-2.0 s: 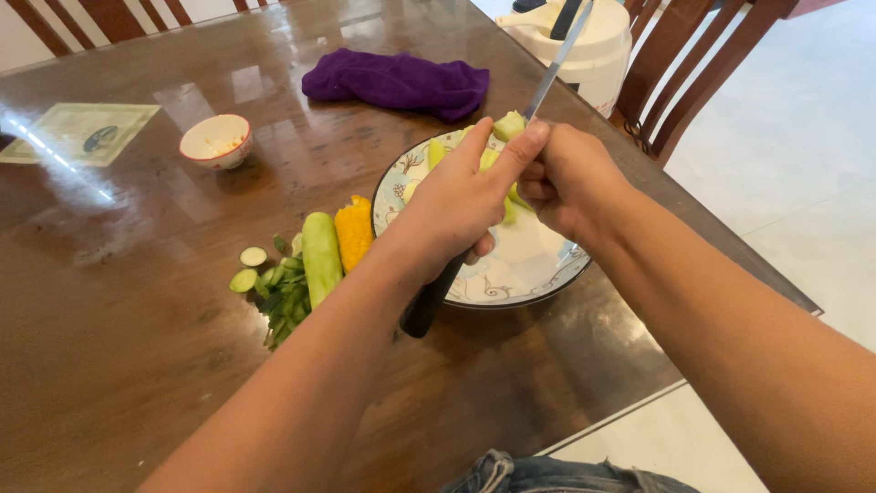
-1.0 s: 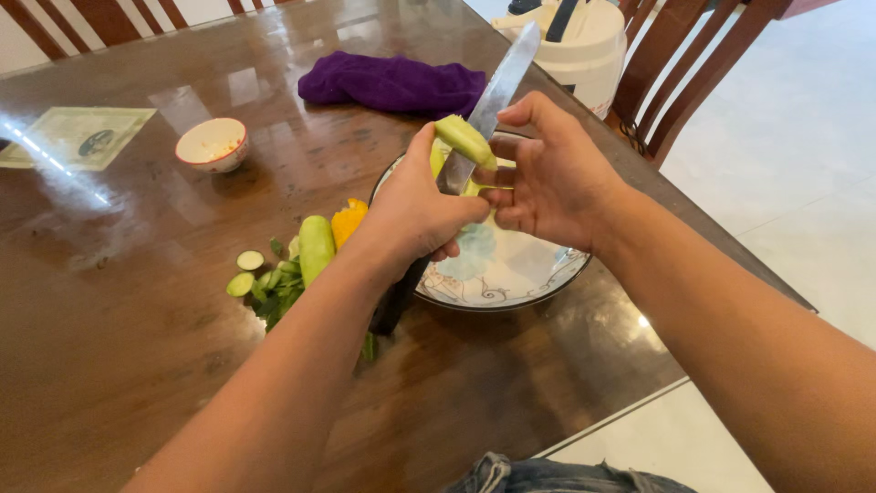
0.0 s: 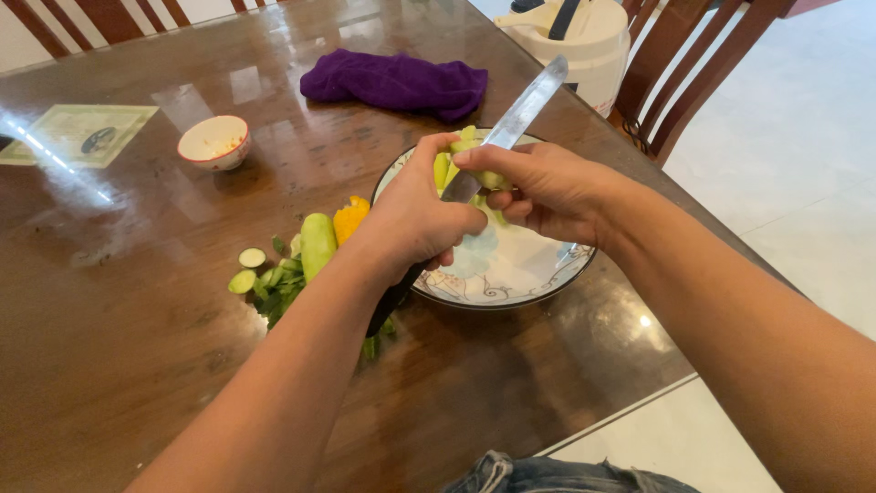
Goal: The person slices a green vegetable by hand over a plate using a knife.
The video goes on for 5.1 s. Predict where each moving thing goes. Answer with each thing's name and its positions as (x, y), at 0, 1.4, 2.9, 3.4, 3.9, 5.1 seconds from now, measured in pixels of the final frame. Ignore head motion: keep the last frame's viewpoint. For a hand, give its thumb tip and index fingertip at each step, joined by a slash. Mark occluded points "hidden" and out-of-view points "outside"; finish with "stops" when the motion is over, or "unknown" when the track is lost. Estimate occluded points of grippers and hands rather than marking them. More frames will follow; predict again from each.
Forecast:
long knife with black handle: (463, 186) (410, 214) (395, 204) (420, 220) (411, 232) (417, 245)
peeled cucumber wedge: (482, 163) (496, 187) (525, 161) stops
peeled cucumber chunk: hidden (455, 207) (463, 209) (469, 216) (466, 217) (467, 227)
left hand: (478, 225)/(458, 140) (437, 231)/(412, 180) (411, 171)/(421, 192) (434, 200)/(429, 216) (418, 215)/(412, 234) (421, 238)/(409, 242)
right hand: (462, 158)/(470, 174) (492, 191)/(491, 191) (459, 233)/(468, 208) (457, 236)/(468, 207) (466, 221)/(466, 192) (483, 198)/(483, 194)

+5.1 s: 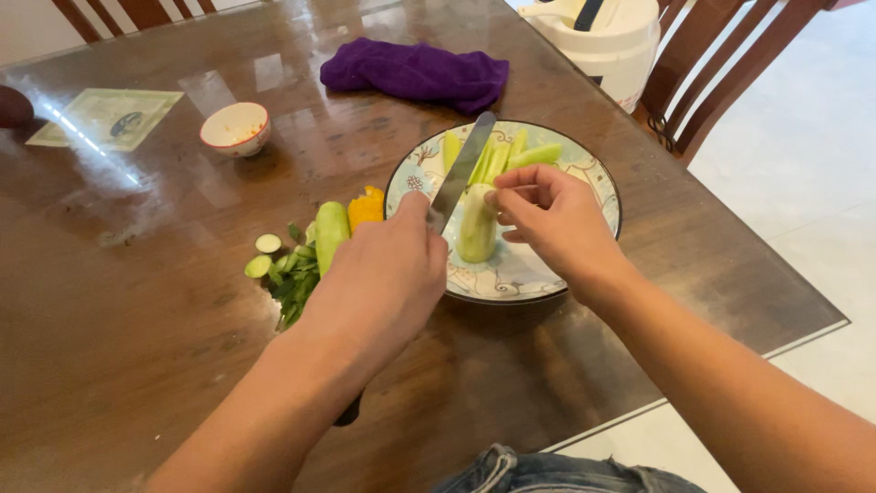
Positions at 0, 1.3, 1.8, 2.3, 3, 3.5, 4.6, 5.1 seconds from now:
long knife with black handle: (426, 240) (428, 239) (429, 244) (435, 257) (438, 255) (428, 286) (419, 289) (419, 301)
left hand: (430, 233)/(418, 236) (434, 233)/(418, 223) (436, 233)/(422, 224) (425, 257)/(421, 251) (438, 263)/(430, 249) (431, 282)/(432, 284) (414, 300)/(416, 298) (435, 312)/(419, 319)
right hand: (494, 195)/(495, 191) (487, 195)/(491, 191) (488, 199)/(493, 195) (488, 199)/(493, 194) (487, 201)/(491, 199) (485, 200)/(492, 200) (464, 183)/(471, 207) (473, 179)/(477, 212)

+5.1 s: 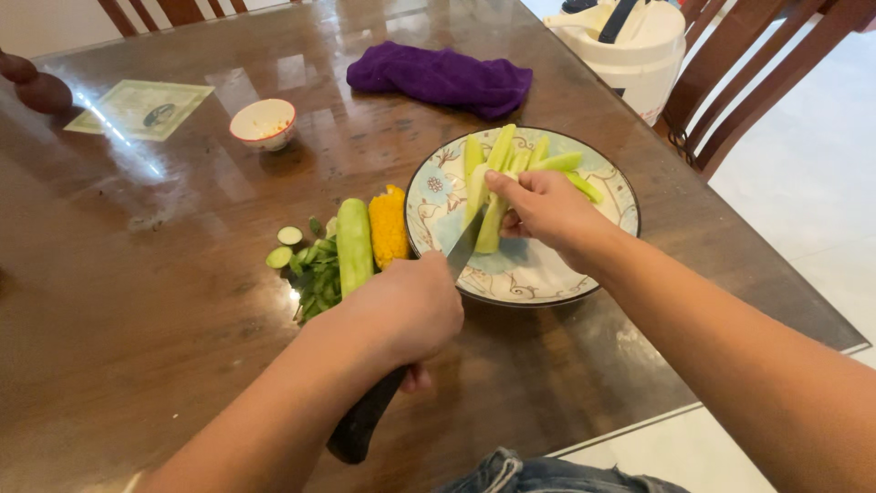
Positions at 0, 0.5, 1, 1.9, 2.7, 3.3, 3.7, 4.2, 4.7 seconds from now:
long knife with black handle: (435, 292) (417, 319) (426, 190) (477, 162) (525, 182) (531, 173) (526, 162) (515, 181) (502, 166)
peeled cucumber chunk: (490, 214) (513, 167) (532, 144) (537, 166) (543, 134) (543, 127) (536, 129) (544, 132) (535, 142)
left hand: (451, 303)/(435, 311) (453, 322)/(434, 351) (459, 174)/(446, 205) (513, 129)/(483, 139) (563, 164)/(519, 156) (568, 149)/(516, 139) (564, 138)/(512, 135) (524, 214)/(498, 138) (511, 195)/(496, 117)
right hand: (490, 176)/(493, 209) (524, 133)/(514, 155) (542, 150)/(520, 151) (547, 150)/(532, 170) (566, 115)/(548, 129) (565, 111)/(546, 127) (550, 127)/(555, 136) (558, 129)/(551, 132) (549, 132)/(526, 136)

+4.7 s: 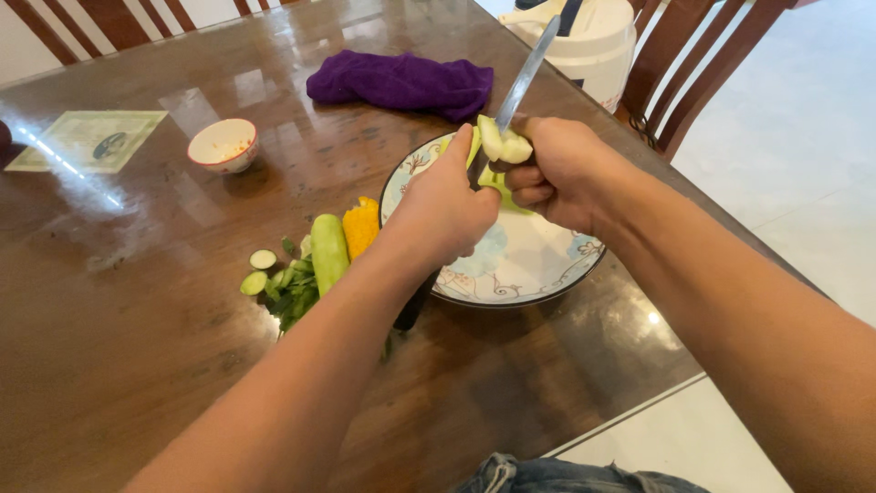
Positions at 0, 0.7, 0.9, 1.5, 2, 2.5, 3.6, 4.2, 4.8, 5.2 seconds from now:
long knife with black handle: (475, 170) (473, 176) (468, 175) (439, 205) (455, 179) (454, 162) (519, 156) stops
peeled cucumber chunk: (505, 142) (498, 151) (497, 157) (511, 156) (533, 159) (537, 139) (529, 116) (526, 116) (524, 120) (519, 126)
left hand: (486, 198)/(464, 121) (477, 206)/(454, 119) (475, 206)/(449, 120) (459, 208)/(455, 165) (467, 118)/(477, 168) (463, 86)/(473, 161) (554, 129)/(508, 123) (553, 120)/(510, 117) (553, 119)/(504, 119) (553, 133)/(500, 119)
right hand: (519, 131)/(496, 137) (505, 142)/(497, 152) (495, 143)/(488, 161) (512, 129)/(503, 155) (537, 140)/(530, 160) (537, 120)/(532, 139) (537, 116)/(531, 119) (529, 120)/(533, 122) (529, 121)/(534, 128) (527, 124)/(520, 126)

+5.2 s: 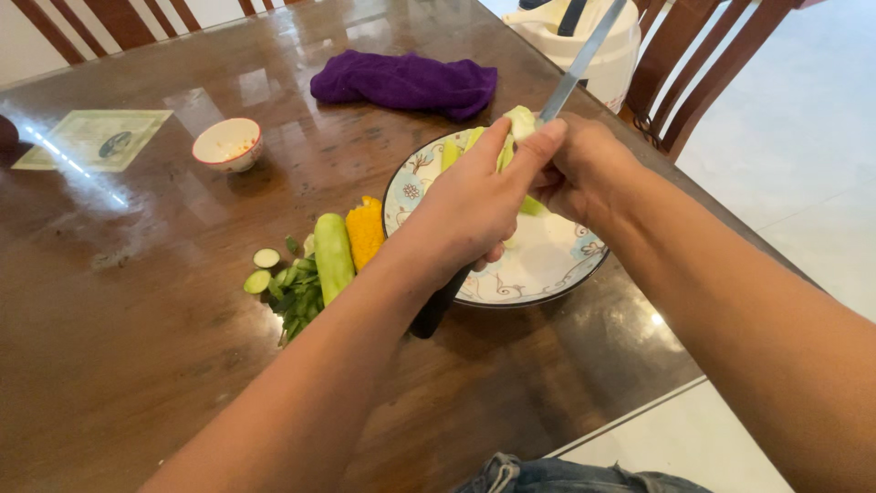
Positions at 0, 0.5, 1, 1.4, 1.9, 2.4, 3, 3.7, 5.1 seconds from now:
long knife with black handle: (519, 160) (516, 161) (509, 158) (501, 158) (493, 157) (485, 162) (479, 165) (451, 184) (438, 210)
peeled cucumber chunk: (521, 125) (520, 130) (514, 132) (508, 133) (498, 139) (494, 144) (488, 145) (466, 167) (476, 190)
left hand: (555, 132)/(502, 118) (520, 202)/(488, 111) (510, 201)/(481, 113) (508, 189)/(482, 113) (502, 187)/(504, 148) (492, 193)/(504, 160) (489, 188)/(492, 160) (482, 197)/(432, 157) (458, 234)/(439, 171)
right hand: (530, 123)/(522, 125) (523, 118)/(529, 128) (525, 131)/(526, 134) (517, 135)/(516, 141) (519, 136)/(512, 144) (512, 154)/(507, 157) (503, 152)/(503, 161) (506, 134)/(479, 180) (472, 184)/(497, 220)

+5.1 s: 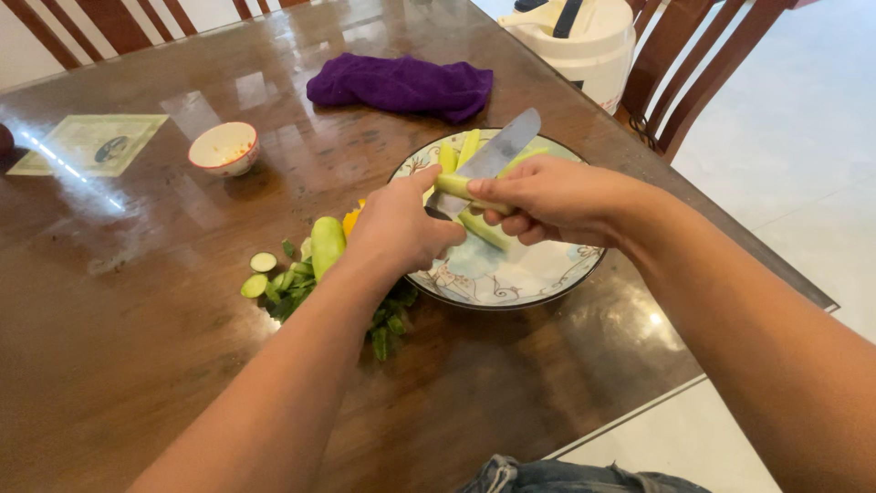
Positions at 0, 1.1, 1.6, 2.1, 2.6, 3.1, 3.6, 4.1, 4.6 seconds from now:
long knife with black handle: (435, 212) (391, 205) (414, 187) (420, 200) (415, 203) (401, 187) (416, 192) (396, 185) (421, 193)
peeled cucumber chunk: (472, 192) (453, 203) (455, 205) (470, 201) (470, 196) hidden hidden hidden hidden
peeled cucumber half: hidden (453, 230) (453, 230) (453, 230) (473, 218) (451, 208) (460, 194) (463, 216) (495, 170)
left hand: (455, 236)/(437, 172) (416, 213)/(361, 167) (440, 179)/(438, 185) (462, 208)/(407, 186) (458, 211)/(397, 183) (449, 188)/(403, 165) (460, 222)/(414, 146) (441, 188)/(395, 156) (464, 170)/(429, 157)
right hand: (469, 186)/(494, 222) (477, 221)/(481, 213) (462, 184)/(435, 165) (490, 249)/(513, 208) (489, 230)/(502, 204) (474, 157)/(462, 175) (460, 169)/(456, 185) (457, 208)/(449, 211) (499, 159)/(492, 173)

